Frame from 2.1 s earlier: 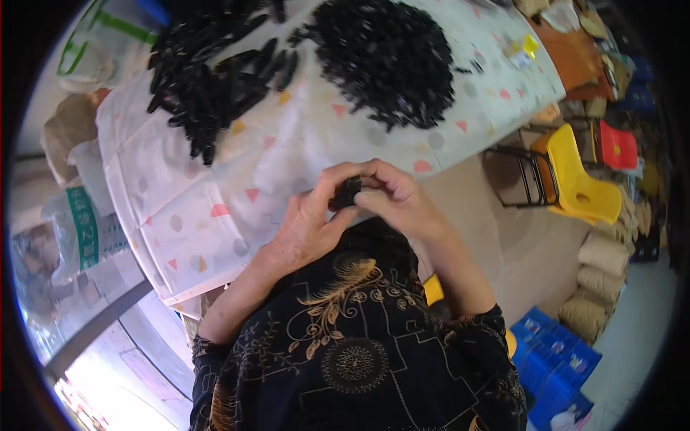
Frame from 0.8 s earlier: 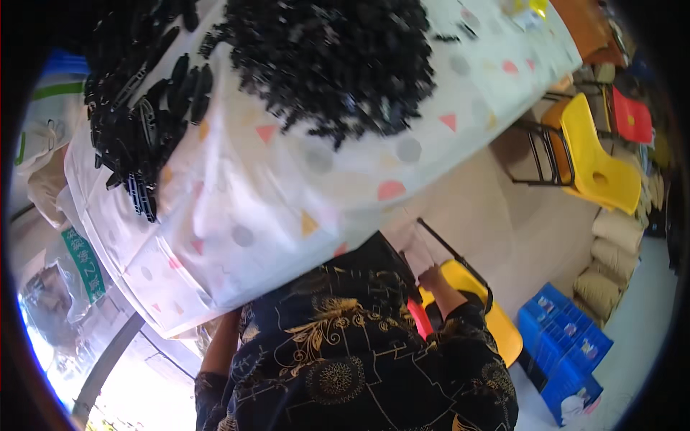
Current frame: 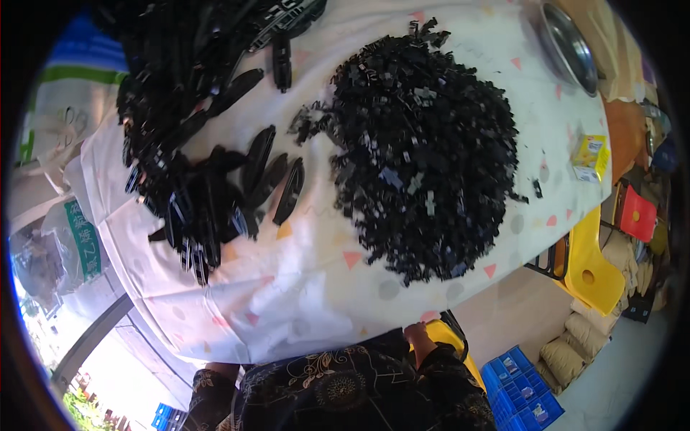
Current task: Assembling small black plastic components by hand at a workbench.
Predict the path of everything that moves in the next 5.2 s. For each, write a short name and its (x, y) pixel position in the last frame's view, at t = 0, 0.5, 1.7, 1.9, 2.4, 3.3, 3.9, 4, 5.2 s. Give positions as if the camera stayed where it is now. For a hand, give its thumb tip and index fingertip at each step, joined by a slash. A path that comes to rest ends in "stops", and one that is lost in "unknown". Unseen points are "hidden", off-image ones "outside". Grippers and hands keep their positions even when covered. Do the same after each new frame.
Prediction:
black oblong plastic shell: hidden hidden hidden hidden (305, 319) (299, 332) (301, 300) (303, 299) hidden
black oblong plastic shell: (289, 191) (289, 191) hidden hidden (340, 313) (320, 324) (322, 288) (318, 287) (133, 276)
small black plastic clip: hidden hidden hidden (418, 257) (405, 286) (337, 314) hidden hidden hidden
left hand: (234, 329)/(236, 329) (247, 299)/(250, 300) (283, 170)/(282, 154) (285, 177)/(296, 159) (337, 290)/(336, 281) (319, 304)/(322, 299) (325, 302)/(321, 277) (326, 304)/(317, 272) (148, 269)/(131, 252)
right hand: (411, 335)/(412, 329) (407, 328)/(408, 317) (425, 267)/(428, 261) (425, 262)/(426, 253) (409, 293)/(413, 283) (338, 324)/(341, 319) (332, 295)/(337, 279) (325, 297)/(329, 270) (389, 266)/(393, 249)

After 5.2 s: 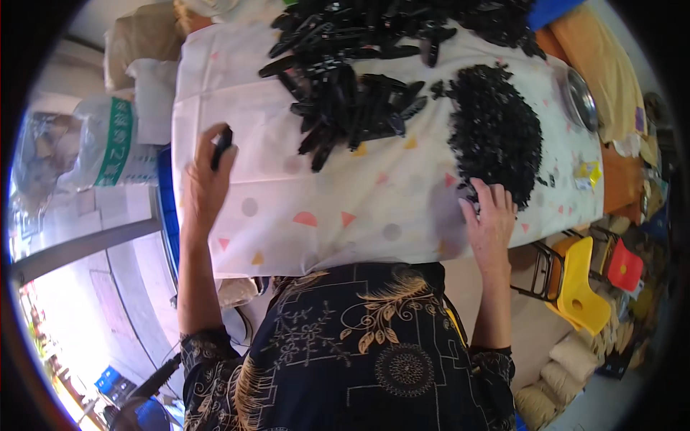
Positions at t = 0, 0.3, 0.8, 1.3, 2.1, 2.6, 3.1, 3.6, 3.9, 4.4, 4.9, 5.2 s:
black oblong plastic shell: (221, 147) (181, 149) (171, 166) stops
black oblong plastic shell: (322, 154) (322, 154) (322, 156) (322, 158) (407, 191) (402, 186) (400, 187) (409, 192) (413, 194) (405, 194) stops
small black plastic clip: hidden hidden hidden hidden (442, 176) (417, 188) (425, 191) (428, 194) (421, 193) hidden hidden hidden
left hand: (232, 154)/(224, 129) (188, 149)/(179, 135) (322, 169)/(319, 155) (321, 172)/(319, 160) (403, 192)/(401, 186) (391, 182)/(394, 177) (391, 181)/(395, 179) (399, 189)/(402, 188) (404, 195)/(406, 189) (408, 219)/(401, 191) (409, 219)/(402, 191) (407, 223)/(404, 184)
right hand: (464, 201)/(473, 183) (465, 192)/(469, 180) (471, 193)/(479, 183) (464, 202)/(468, 189) (451, 174)/(447, 157) (414, 196)/(427, 185) (429, 196)/(430, 195) (432, 198)/(435, 200) (425, 199)/(424, 200) (415, 203)/(415, 206) (415, 202)/(414, 204) (409, 207)/(411, 183)

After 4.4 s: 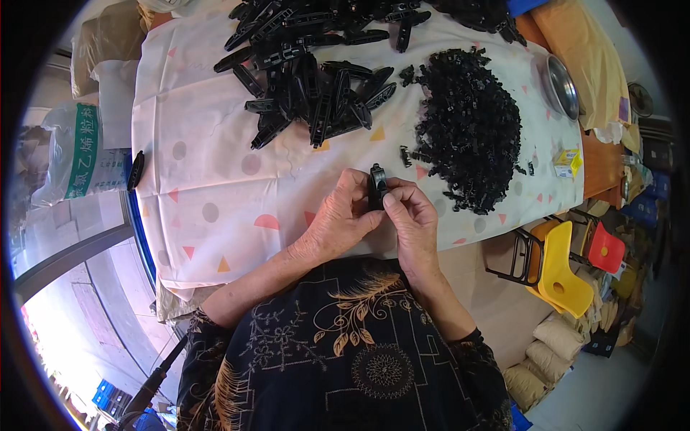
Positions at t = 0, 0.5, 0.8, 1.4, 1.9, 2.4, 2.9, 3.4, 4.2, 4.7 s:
black oblong plastic shell: (377, 187) (377, 188) (378, 190) (355, 174) (355, 177) (355, 179) (354, 190) (347, 213) (352, 190) (366, 209)
black oblong plastic shell: hidden hidden hidden hidden hidden (388, 168) (381, 177) (385, 178) (378, 172) (398, 188)
small black plastic clip: hidden hidden hidden hidden (425, 158) (424, 169) (410, 173) hidden hidden hidden
left hand: (380, 215)/(372, 186) (381, 215)/(373, 186) (380, 219)/(375, 178) (362, 179)/(367, 150) (349, 108)/(364, 97) (394, 173)/(383, 157) (389, 172)/(378, 173) (383, 168)/(387, 174) (375, 196)/(376, 165) (386, 212)/(395, 163)
right hand: (387, 198)/(387, 201) (387, 198)/(386, 200) (380, 203)/(382, 178) (396, 191)/(405, 168) (420, 165)/(428, 158) (430, 179)/(430, 168) (412, 182)/(414, 177) (406, 195)/(406, 185) (383, 186)/(393, 154) (396, 199)/(390, 185)

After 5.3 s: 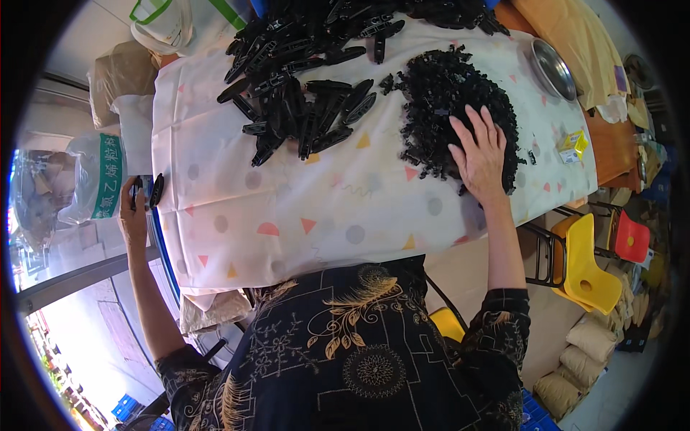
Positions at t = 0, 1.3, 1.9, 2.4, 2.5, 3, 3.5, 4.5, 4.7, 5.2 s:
black oblong plastic shell: hidden (341, 168) (356, 204) (362, 233) (363, 231) (370, 200) (387, 174) (360, 180) (354, 181) (373, 174)
black oblong plastic shell: (359, 109) (359, 109) (359, 109) (359, 109) (359, 109) (359, 109) (359, 109) (377, 114) (392, 145) (399, 166)
small black plastic clip: hidden (401, 181) (391, 198) (379, 218) (378, 219) hidden hidden hidden hidden hidden
small black plastic clip: hidden hidden hidden hidden hidden hidden hidden (432, 152) (427, 165) (409, 173)
left hand: (143, 191)/(137, 176) (364, 180)/(361, 171) (366, 203)/(385, 188) (376, 222)/(397, 216) (376, 220)/(396, 219) (379, 227)/(388, 195) (380, 224)/(390, 176) (366, 128)/(361, 116) (392, 151)/(384, 148) (399, 186)/(394, 164)
right hand: (456, 146)/(458, 119) (412, 187)/(412, 182) (405, 208)/(400, 203) (398, 222)/(390, 220) (397, 224)/(390, 220) (393, 219)/(397, 194) (378, 210)/(379, 186) (428, 157)/(432, 155) (431, 165)/(432, 166) (415, 178)/(418, 176)

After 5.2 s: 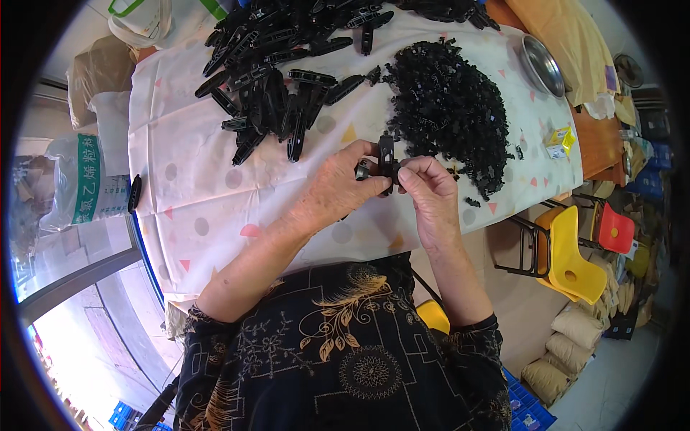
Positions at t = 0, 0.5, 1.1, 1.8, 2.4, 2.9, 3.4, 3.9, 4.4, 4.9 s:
black oblong plastic shell: (361, 172) (358, 168) (355, 162) (331, 186) (308, 208) stops
black oblong plastic shell: (386, 162) (390, 166) (382, 150) (340, 198) (294, 193) stops
black oblong plastic shell: (343, 89) (343, 89) (343, 89) (343, 89) (345, 76) (388, 132) (406, 160) (401, 159) (406, 174) (364, 175)
black oblong plastic shell: (313, 78) (313, 78) (313, 78) (313, 78) (313, 78) (313, 78) (313, 78) (313, 78) (313, 78) (345, 107)
small black plastic clip: hidden hidden hidden hidden (450, 165) (437, 176) (411, 167) hidden hidden hidden
left hand: (386, 182)/(380, 159) (379, 191)/(381, 156) (377, 181)/(371, 145) (338, 214)/(351, 190) (338, 96)/(345, 87) (378, 132)/(378, 118) (393, 163)/(397, 153) (391, 193)/(391, 155) (397, 211)/(412, 172) (304, 85)/(318, 77)
right hand: (403, 174)/(406, 171) (405, 181)/(404, 175) (384, 166)/(389, 141) (406, 195)/(407, 179) (451, 170)/(455, 164) (438, 180)/(440, 178) (415, 172)/(418, 177) (399, 178)/(402, 158) (398, 205)/(401, 184) (451, 186)/(454, 176)

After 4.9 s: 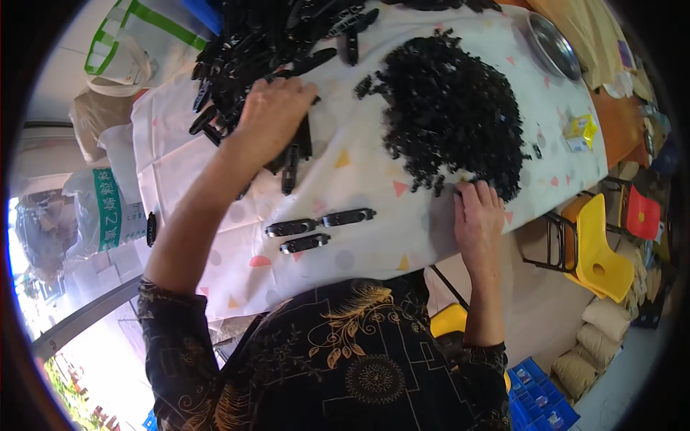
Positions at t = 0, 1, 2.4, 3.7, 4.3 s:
black oblong plastic shell: (334, 131) (412, 202) hidden (303, 230) (303, 230)
left hand: (294, 107)/(307, 97) (403, 207)/(414, 175) (344, 238)/(354, 216) (388, 212)/(392, 208) (384, 218)/(392, 213)
right hand: (461, 197)/(463, 186) (435, 214)/(435, 213) (408, 236)/(409, 215) (422, 231)/(422, 225) (415, 237)/(408, 230)

